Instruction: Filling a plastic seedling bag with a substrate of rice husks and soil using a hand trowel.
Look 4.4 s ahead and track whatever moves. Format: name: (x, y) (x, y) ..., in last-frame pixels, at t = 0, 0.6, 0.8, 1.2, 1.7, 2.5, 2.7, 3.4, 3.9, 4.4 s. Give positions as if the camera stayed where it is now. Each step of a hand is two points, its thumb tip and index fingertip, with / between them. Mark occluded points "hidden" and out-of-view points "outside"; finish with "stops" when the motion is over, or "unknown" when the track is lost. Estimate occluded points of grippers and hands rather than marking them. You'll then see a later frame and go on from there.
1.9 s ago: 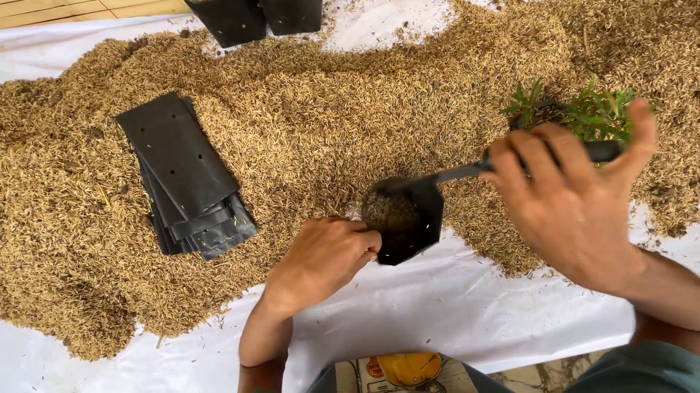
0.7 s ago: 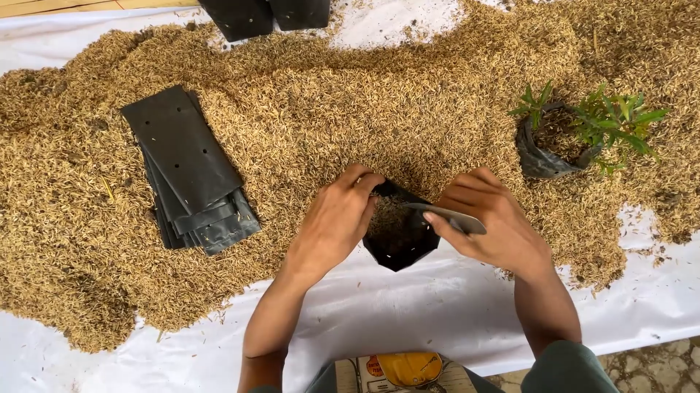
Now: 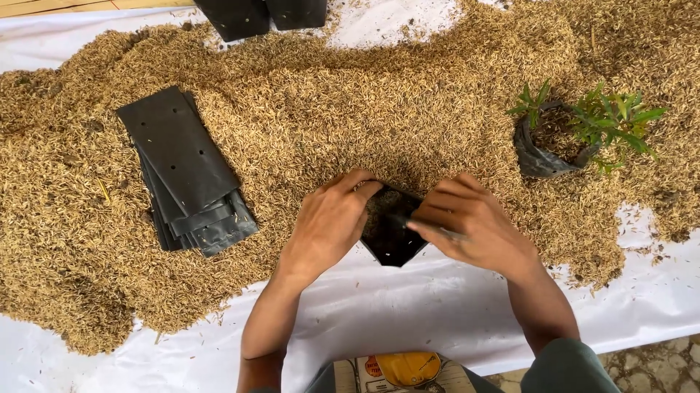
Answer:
black hand trowel: (429, 228) (427, 217) (428, 213) (430, 234) (429, 258) (436, 241) (435, 234) (449, 227) (452, 207) (455, 211)
open black plastic seedling bag: (393, 226) (396, 221) (395, 221) (392, 223) (387, 223) (388, 225) (389, 227) (391, 221) (392, 218) (365, 230)
left hand: (351, 207)/(374, 188) (345, 216)/(374, 184) (353, 204)/(374, 179) (364, 197)/(375, 178) (344, 202)/(368, 191) (359, 202)/(377, 189) (366, 199)/(376, 188) (344, 212)/(362, 189) (346, 195)/(354, 188) (304, 213)/(307, 203)
right hand: (411, 223)/(421, 226) (417, 215)/(428, 217) (420, 212)/(427, 213) (412, 236)/(412, 231) (410, 256)/(414, 249) (415, 236)/(414, 226) (418, 228)/(420, 220) (432, 229)/(435, 221) (434, 217)/(427, 213) (487, 237)/(484, 211)

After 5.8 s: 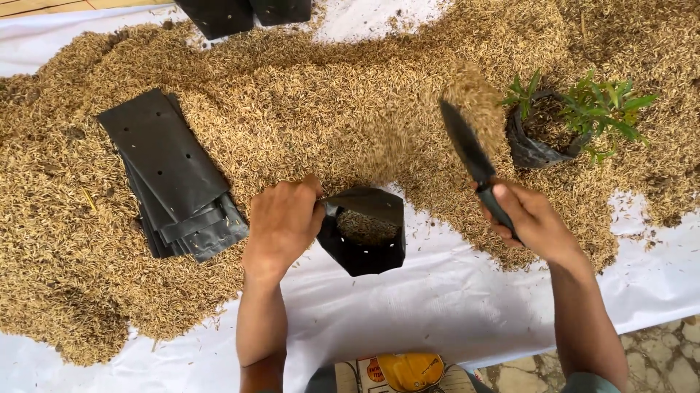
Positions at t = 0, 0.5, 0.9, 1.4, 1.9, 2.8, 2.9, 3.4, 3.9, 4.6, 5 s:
black hand trowel: (477, 166) (441, 224) (437, 190) (461, 112) (462, 222) (417, 200) (403, 188) (409, 149) (423, 106) (422, 117) (415, 109)
open black plastic seedling bag: (364, 230) (358, 238) (357, 235) (358, 235) (369, 228) (307, 174) (304, 182) (337, 238) (400, 199) (399, 193) (393, 202)
left hand: (311, 206)/(309, 200) (302, 218)/(298, 211) (305, 221)/(297, 211) (300, 211)/(298, 211) (330, 248)/(326, 185) (282, 192)/(283, 186) (277, 194)/(280, 188) (302, 246)/(311, 242) (381, 204)/(389, 191) (341, 184)/(364, 152) (346, 189)/(362, 167)
right hand: (498, 193)/(484, 208) (462, 244)/(463, 230) (441, 191)/(450, 192) (481, 138)/(481, 166) (495, 238)/(486, 219) (446, 209)/(435, 197) (424, 192)/(415, 179) (439, 153)/(432, 144) (448, 152)/(438, 158) (439, 184)/(434, 153) (429, 186)/(421, 159)

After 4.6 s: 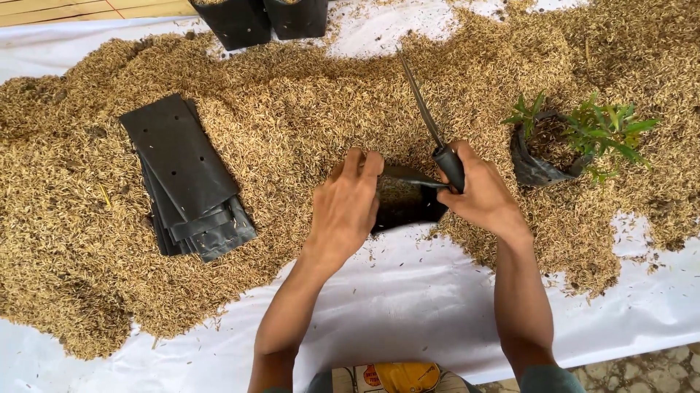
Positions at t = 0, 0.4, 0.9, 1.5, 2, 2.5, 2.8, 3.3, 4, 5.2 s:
black hand trowel: (432, 129) (426, 120) (445, 114) (541, 221) (486, 190) (507, 186) (535, 190) (467, 186) (533, 180) (458, 207)
left hand: (351, 188)/(375, 159) (356, 194)/(372, 174) (386, 186)/(390, 179) (389, 241)/(388, 202) (376, 224)/(375, 221) (380, 229)/(380, 224) (381, 228)/(384, 222) (384, 227)/(385, 222) (380, 189)/(386, 172) (375, 194)/(385, 192)
right hand: (446, 193)/(442, 163) (436, 196)/(430, 169) (448, 161)/(445, 154) (565, 255)/(583, 255) (502, 209)/(510, 208) (518, 197)/(532, 201) (558, 204)/(569, 199) (498, 189)/(537, 197) (503, 183)/(499, 165) (438, 203)/(448, 214)

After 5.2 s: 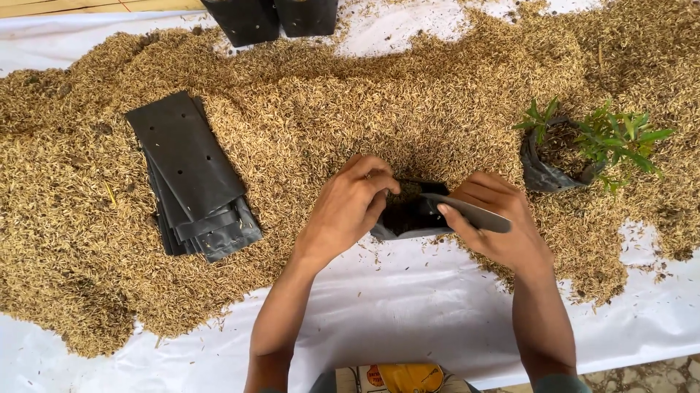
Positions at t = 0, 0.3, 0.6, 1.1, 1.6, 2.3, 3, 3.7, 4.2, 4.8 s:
black hand trowel: (465, 211) (462, 227) (448, 213) (448, 216) (457, 216) (451, 216) (449, 232) (450, 220) (455, 208) (557, 155)
left hand: (380, 196)/(390, 194) (382, 204)/(388, 201) (374, 198)/(388, 188) (368, 195)/(386, 191) (386, 190)/(390, 180) (387, 190)/(389, 177) (387, 191)/(390, 175) (385, 190)/(385, 175) (387, 193)/(389, 178) (386, 190)/(383, 171)
right hand: (445, 206)/(454, 217) (434, 224)/(440, 229) (426, 213)/(425, 206) (421, 221)/(420, 205) (448, 217)/(448, 212) (435, 201)/(430, 198) (422, 230)/(414, 217) (440, 223)/(440, 219) (441, 206)/(442, 204) (541, 170)/(529, 165)

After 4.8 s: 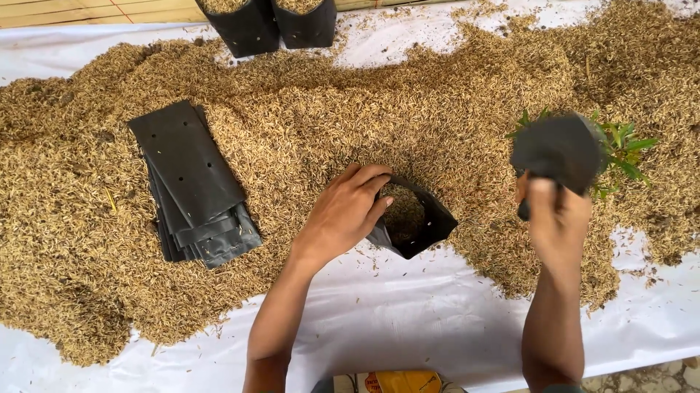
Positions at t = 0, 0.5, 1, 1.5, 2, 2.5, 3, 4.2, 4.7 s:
black hand trowel: (552, 164) (523, 249) (465, 205) (517, 229) (509, 234) (466, 215) (540, 216) (481, 181) (499, 217)
left hand: (386, 198)/(384, 180) (382, 199)/(381, 181) (400, 228)/(401, 198) (382, 243)/(383, 243) (386, 248)/(392, 246) (385, 247)/(386, 242) (387, 247)/(379, 237) (378, 245)/(382, 238) (389, 249)/(390, 241)
right hand: (538, 178)/(526, 174) (548, 279)/(553, 259) (464, 221)/(475, 210) (530, 241)/(536, 234) (539, 249)/(531, 237) (503, 234)/(509, 209) (565, 234)/(574, 228) (502, 196)/(501, 183) (531, 229)/(523, 213)

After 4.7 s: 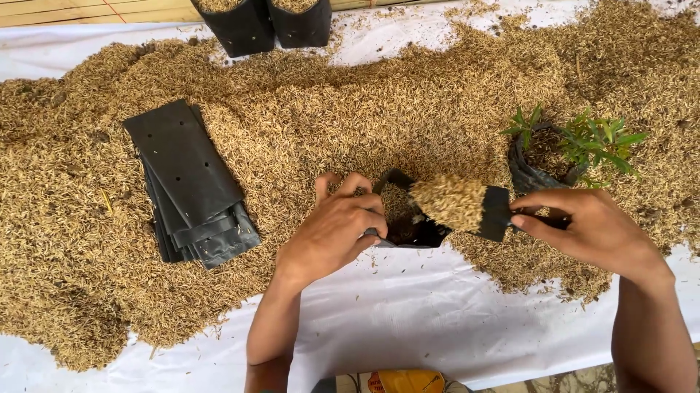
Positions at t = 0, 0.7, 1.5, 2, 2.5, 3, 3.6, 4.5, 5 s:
black hand trowel: (490, 212) (470, 209) (452, 219) (450, 216) (445, 216) (450, 224) (455, 222) (458, 212) (448, 215)
open black plastic seedling bag: (409, 214) (410, 215) (396, 220) (401, 220) (401, 220) (400, 222) (406, 217) (406, 219) (399, 221)
left hand: (382, 245)/(383, 237) (384, 243)/(384, 228) (362, 200)/(373, 168) (362, 201)/(377, 177) (366, 193)/(376, 180) (367, 192)/(377, 177) (380, 230)/(386, 214) (397, 212)/(386, 199) (378, 203)/(382, 197)
right hand: (521, 223)/(513, 208) (515, 216)/(518, 199) (422, 218)/(427, 223) (434, 204)/(443, 212) (426, 208)/(425, 208) (428, 213)/(429, 214) (440, 213)/(440, 216) (444, 208)/(442, 207) (428, 208)/(421, 204)

